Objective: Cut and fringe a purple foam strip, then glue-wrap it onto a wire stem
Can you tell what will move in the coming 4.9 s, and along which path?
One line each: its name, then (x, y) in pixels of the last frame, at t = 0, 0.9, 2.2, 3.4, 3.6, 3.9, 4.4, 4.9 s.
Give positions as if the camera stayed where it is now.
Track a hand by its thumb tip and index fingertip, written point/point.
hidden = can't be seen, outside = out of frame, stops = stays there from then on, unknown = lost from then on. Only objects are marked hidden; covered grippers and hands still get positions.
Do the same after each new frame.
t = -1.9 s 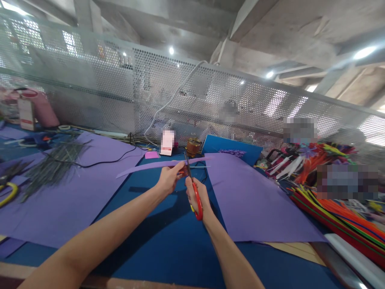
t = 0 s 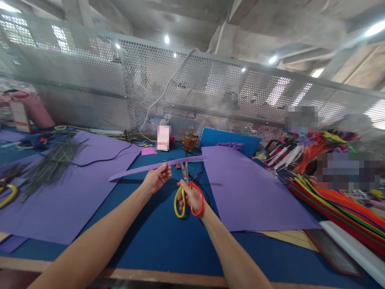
long purple foam strip: (159, 165) (154, 160) (164, 159) (171, 156) (172, 158) (174, 159) (170, 160) (168, 161)
scissors with red and yellow handles: (187, 189) (179, 199) (181, 182) (184, 180) stops
left hand: (167, 164)/(168, 166) (158, 160)/(157, 163) (174, 157)/(173, 161) (179, 155)/(178, 159) (180, 157)/(179, 160) (180, 157)/(180, 162) stops
right hand: (181, 179)/(177, 186) (172, 189)/(168, 196) (168, 181)/(170, 178) (169, 183)/(178, 175) (172, 179)/(178, 176) (176, 174)/(177, 174) (178, 173)/(176, 176) (179, 173)/(177, 179)

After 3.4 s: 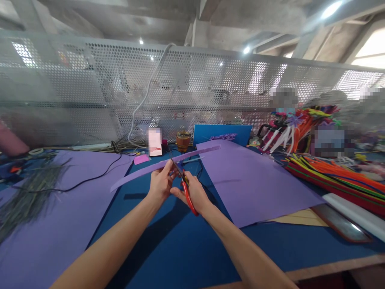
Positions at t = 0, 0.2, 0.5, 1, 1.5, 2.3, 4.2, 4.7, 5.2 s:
long purple foam strip: (165, 162) (167, 163) (169, 164) (165, 166) (164, 167) (164, 168) (161, 168) stops
right hand: (169, 191)/(177, 180) (172, 186)/(178, 182) (175, 180)/(175, 179) (177, 178)/(176, 182) (178, 178)/(177, 184) (179, 178)/(177, 184) (179, 179)/(181, 189) stops

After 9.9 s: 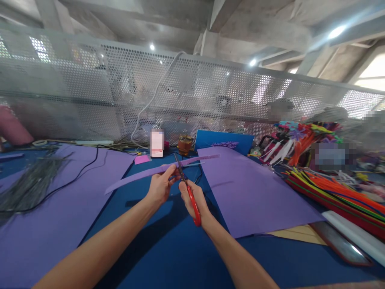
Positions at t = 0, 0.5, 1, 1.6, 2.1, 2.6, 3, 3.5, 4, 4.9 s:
right hand: (179, 182)/(180, 192) (179, 182)/(181, 192) (179, 184)/(179, 190) (175, 189)/(177, 186) (177, 183)/(179, 191) (178, 183)/(179, 192) (177, 182)/(178, 191) (177, 182)/(180, 191) (178, 182)/(181, 191) (176, 188)/(177, 187)

